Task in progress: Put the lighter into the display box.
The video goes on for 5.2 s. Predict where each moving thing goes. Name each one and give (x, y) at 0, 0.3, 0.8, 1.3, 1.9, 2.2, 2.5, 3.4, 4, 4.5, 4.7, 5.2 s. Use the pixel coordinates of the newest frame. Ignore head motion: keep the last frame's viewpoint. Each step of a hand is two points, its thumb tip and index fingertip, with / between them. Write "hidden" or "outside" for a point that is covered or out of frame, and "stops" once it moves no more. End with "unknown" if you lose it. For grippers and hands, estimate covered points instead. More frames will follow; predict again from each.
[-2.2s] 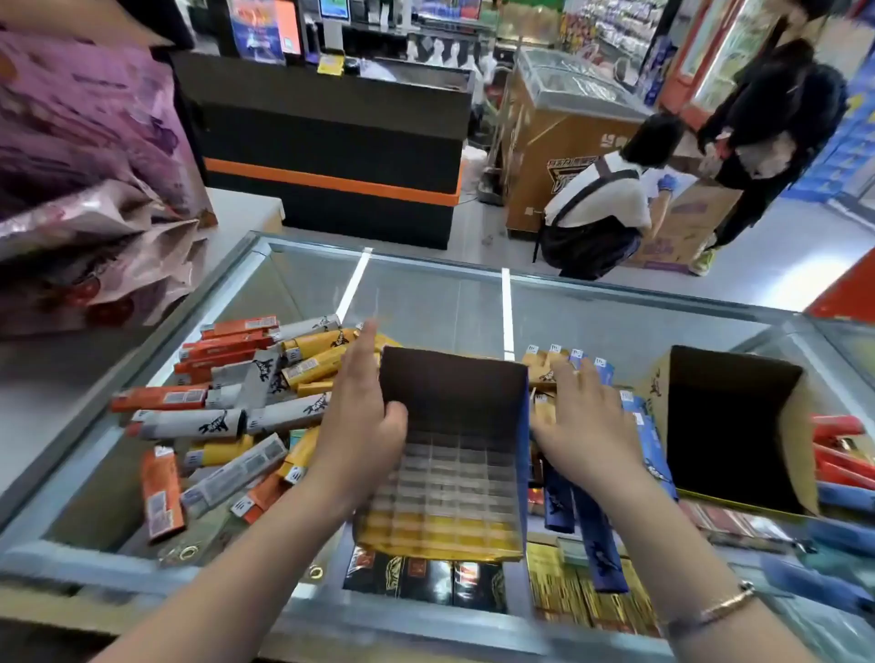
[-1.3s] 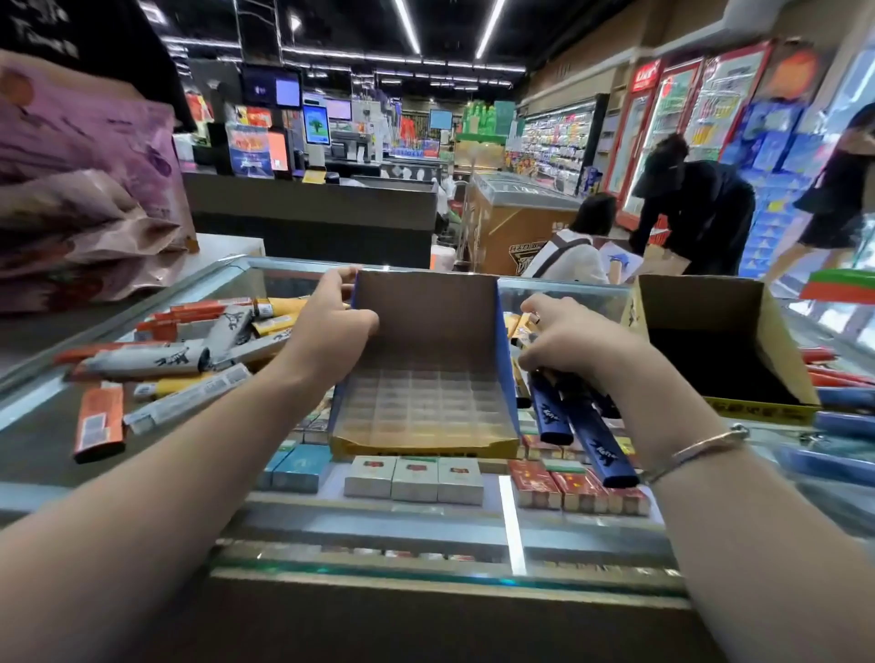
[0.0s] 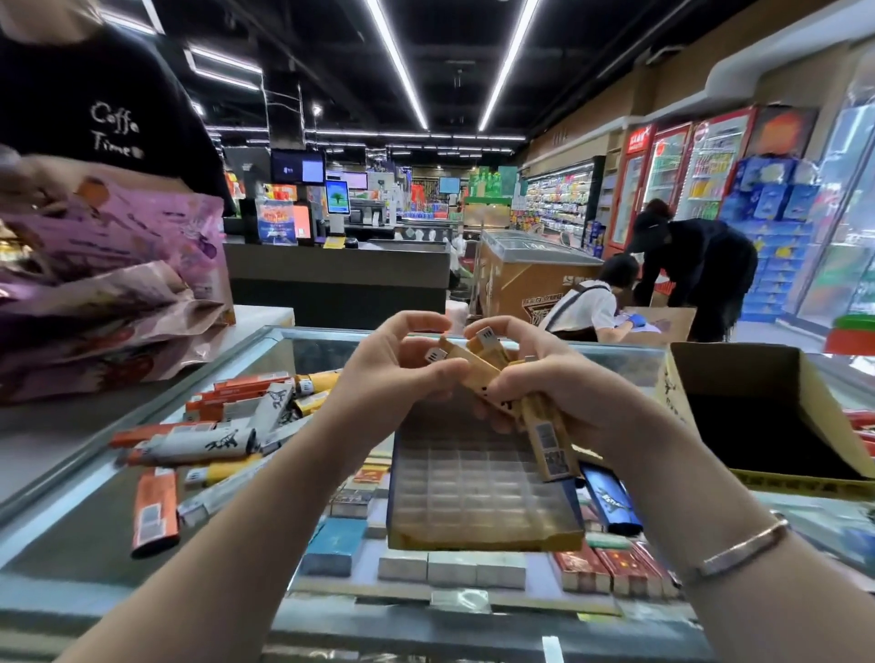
tan lighter: (468, 369) (459, 353) (422, 402) (415, 393) (412, 388) (417, 399) stops
tan lighter: (492, 353) (535, 354) (517, 366) (513, 368) (516, 371) (496, 364) (481, 376) (461, 392) (415, 397) (417, 396) (417, 394) hidden
tan lighter: (544, 427) (551, 409) (537, 426) (535, 431) (535, 428) (520, 428) (513, 449) (550, 451) (541, 424) (539, 432) (540, 430) (518, 410)
left hand: (470, 364)/(460, 326) (422, 328)/(422, 308) (425, 365)/(435, 348) (415, 351)/(429, 339) (414, 366)/(422, 340) (429, 364)/(430, 337) (470, 365)/(480, 335) (444, 366)/(447, 357) (427, 364)/(435, 348) (417, 369)/(435, 356) (415, 371)/(431, 355) (510, 408)/(498, 379)
right hand: (486, 399)/(455, 345) (505, 362)/(504, 320) (489, 377)/(489, 335) (485, 383)/(483, 343) (490, 381)/(490, 344) (476, 374)/(470, 353) (460, 402)/(444, 373) (485, 420)/(458, 364) (534, 370)/(518, 338) (529, 376)/(509, 343) (529, 373)/(512, 340) (508, 338)/(501, 316)

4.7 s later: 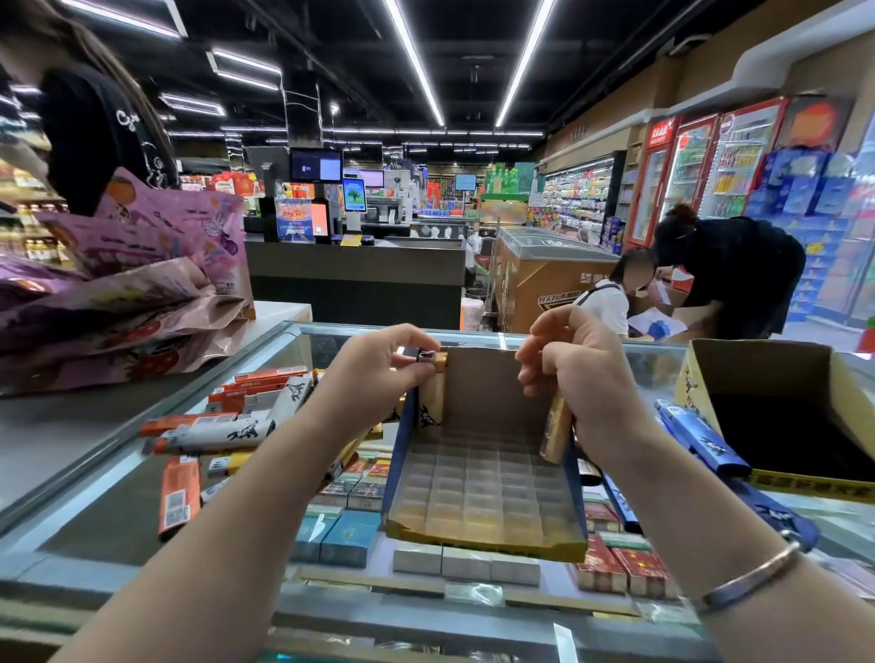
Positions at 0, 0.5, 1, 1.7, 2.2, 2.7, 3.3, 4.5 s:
tan lighter: (556, 427) (534, 406) (484, 372) (437, 385) (431, 399) (430, 398) (435, 393) (435, 393)
tan lighter: hidden hidden hidden hidden hidden hidden (627, 457) (612, 399)
left hand: (431, 366)/(447, 350) (526, 403)/(514, 375) (497, 393)/(495, 351) (450, 372)/(464, 342) (441, 367)/(444, 357) (446, 399)/(442, 339) (453, 395)/(445, 350) (457, 397)/(439, 330)
right hand: (546, 368)/(528, 336) (524, 334)/(518, 311) (532, 292)/(516, 301) (560, 386)/(525, 374) (558, 386)/(524, 376) (550, 381)/(519, 372) (591, 470)/(587, 441) (585, 394)/(588, 368)

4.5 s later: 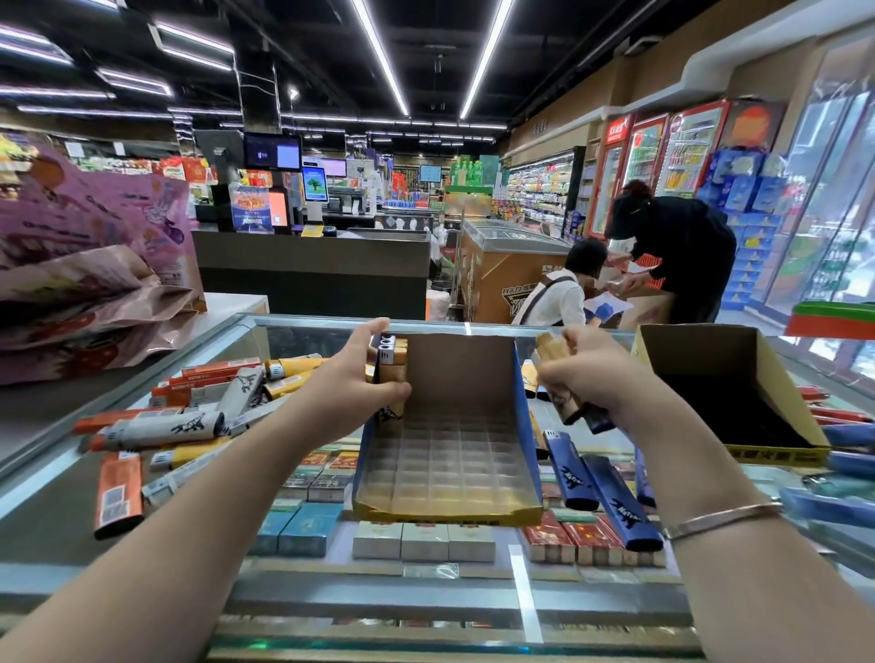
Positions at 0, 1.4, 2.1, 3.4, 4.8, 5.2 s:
tan lighter: (558, 380) (387, 386) (390, 382) hidden (398, 397) (398, 397)
tan lighter: (554, 358) (523, 340) (521, 340) (493, 342) (526, 346) (526, 345)
blue lighter: (591, 407) (524, 387) (524, 392) (442, 343) (446, 351) (436, 364)
left hand: (411, 383)/(393, 317) (403, 358)/(410, 341) (401, 362)/(406, 355) (450, 370)/(454, 354) (449, 331)/(455, 309) (423, 341)/(442, 338)
right hand: (534, 376)/(537, 352) (477, 331)/(488, 333) (475, 333)/(485, 336) (459, 323)/(442, 319) (498, 321)/(501, 309) (499, 320)/(506, 308)

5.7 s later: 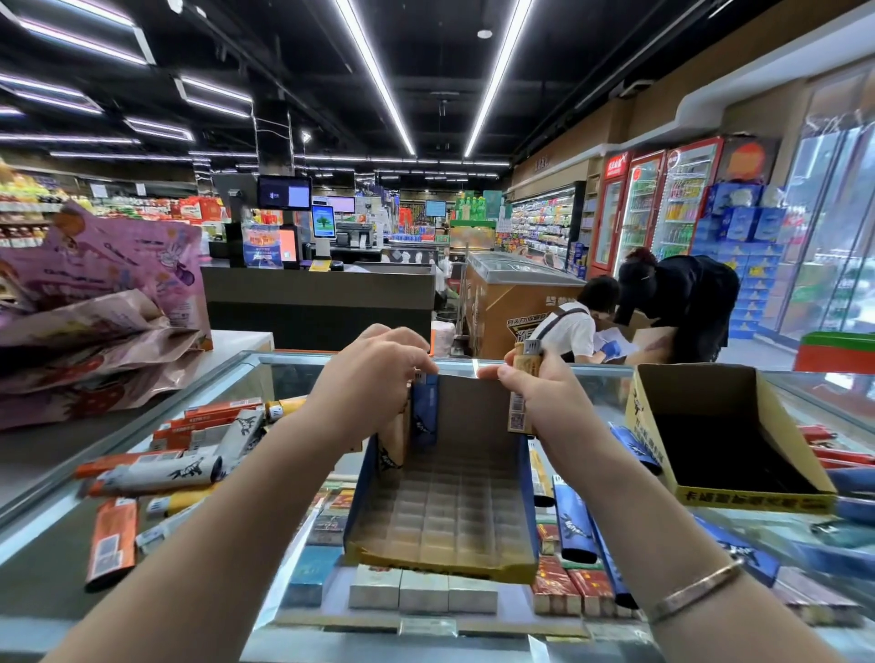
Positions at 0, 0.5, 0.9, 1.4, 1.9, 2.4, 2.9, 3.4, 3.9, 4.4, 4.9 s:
tan lighter: (524, 387) (521, 385) (514, 388) (460, 377) (442, 377) (409, 361) (375, 409) (378, 444) (367, 441) (370, 442) (391, 465)
blue lighter: (425, 407) (425, 413) (424, 411) (421, 428) stops
left hand: (403, 367)/(437, 366) (436, 383)/(444, 379) (438, 410)/(444, 369) (475, 403)/(459, 374) (445, 369)/(473, 352) (428, 384)/(453, 363) (409, 402)/(405, 340) (403, 420)/(408, 408) (391, 415)/(391, 405) (403, 438)/(405, 389) (401, 470)/(405, 367)
right hand: (494, 363)/(502, 358) (495, 363)/(499, 356) (487, 368)/(491, 361) (465, 375)/(458, 359) (458, 383)/(472, 354) (486, 337)/(499, 331) (520, 416)/(484, 391) (516, 411)/(486, 386) (515, 414)/(482, 390) (498, 388)/(487, 371) (569, 453)/(617, 454)

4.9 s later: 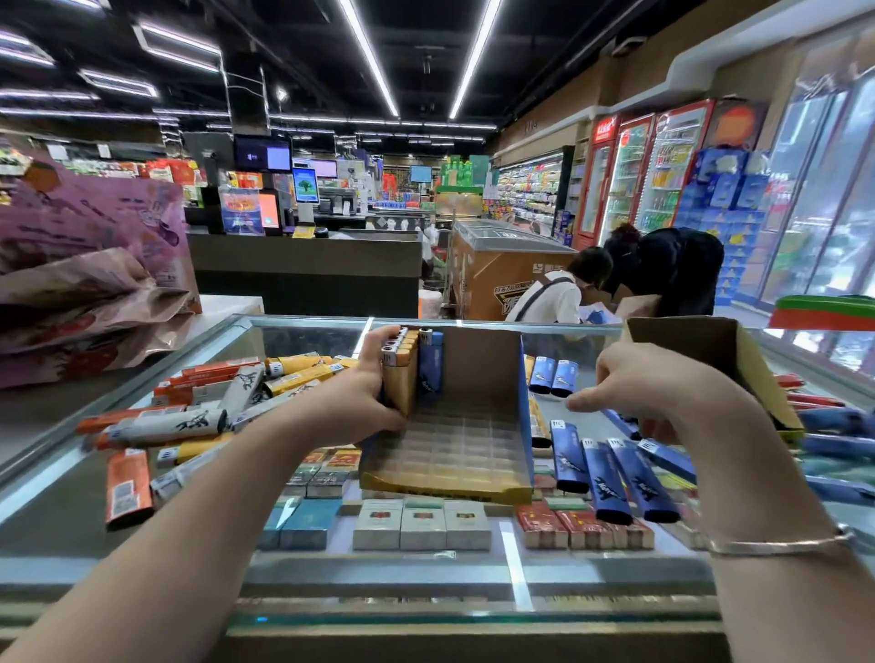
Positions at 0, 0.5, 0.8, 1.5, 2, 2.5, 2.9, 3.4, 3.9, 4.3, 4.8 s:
blue lighter: (569, 455) (569, 455) (569, 455) (571, 419) (504, 352) (473, 375) (466, 358) (455, 350) (466, 351) (455, 363) (443, 382)
blue lighter: (606, 480) (606, 480) (606, 480) (564, 411) (530, 355) (507, 372) (515, 370) (538, 365) stops
blue lighter: (643, 478) (643, 478) (657, 491) (588, 417) (536, 362) (511, 376) (519, 372) (543, 367) stops
blue lighter: (722, 488) (724, 496) (687, 461) (599, 377) (532, 314) (505, 330) (521, 326) (549, 324) (536, 329) stops
left hand: (404, 421)/(406, 322) (410, 416)/(406, 321) (409, 418)/(405, 322) (415, 407)/(414, 329) (447, 366)/(412, 340) (473, 347)/(480, 306) (474, 336)/(485, 314) (476, 349)/(450, 331) (469, 348)/(466, 332) (458, 344)/(459, 320) (453, 348)/(457, 344)
right hand: (564, 401)/(609, 401) (674, 459)/(669, 460) (583, 434)/(627, 459) (580, 452)/(576, 424) (494, 335)/(495, 301) (475, 355)/(467, 318) (477, 341)/(491, 320) (513, 327)/(530, 311) (503, 333)/(517, 321) stops

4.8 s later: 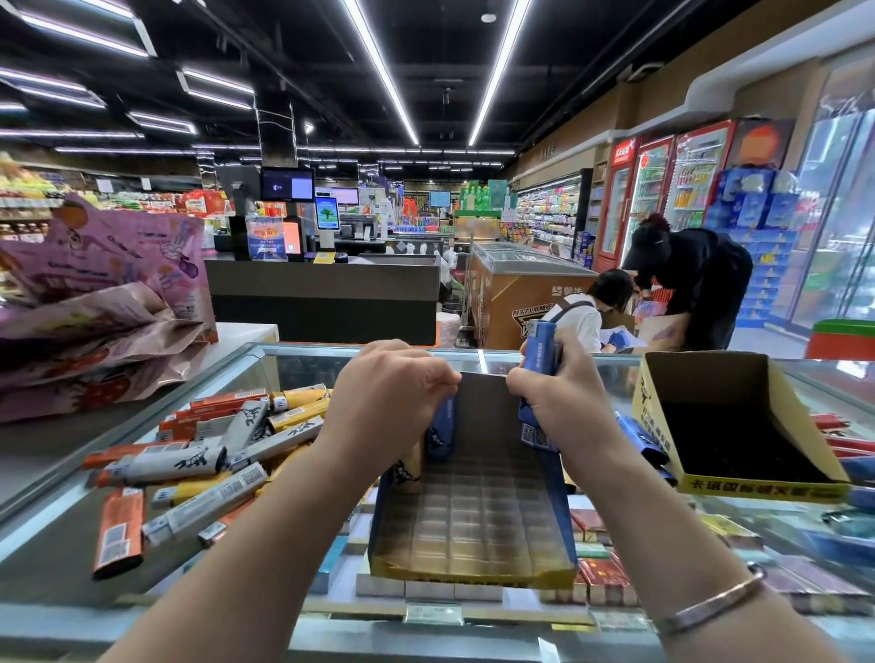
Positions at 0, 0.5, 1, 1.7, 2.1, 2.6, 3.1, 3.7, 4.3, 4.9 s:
blue lighter: (536, 413) (536, 391) (493, 408) (446, 375) (444, 428) (437, 435) stops
blue lighter: (544, 413) (555, 398) (528, 419) (542, 406) (541, 407) (540, 408) (534, 412) (493, 419) (442, 418) (451, 428)
blue lighter: (537, 368) (568, 350) (533, 371) (556, 361) (554, 361) (547, 363) (543, 371) (521, 388) (533, 365) (531, 363)
left hand: (455, 386)/(459, 381) (457, 366)/(460, 348) (513, 407)/(491, 404) (486, 395)/(450, 353) (475, 406)/(478, 377) (461, 393)/(475, 375) (442, 380)/(468, 367) (494, 373)/(488, 377) (456, 389)/(466, 376) (468, 417)/(467, 391)
right hand: (504, 371)/(521, 358) (525, 367)/(538, 346) (493, 398)/(498, 358) (512, 383)/(518, 357) (510, 382)/(515, 352) (504, 385)/(516, 360) (509, 396)/(502, 352) (497, 422)/(451, 371) (517, 395)/(499, 370) (513, 396)/(496, 370)

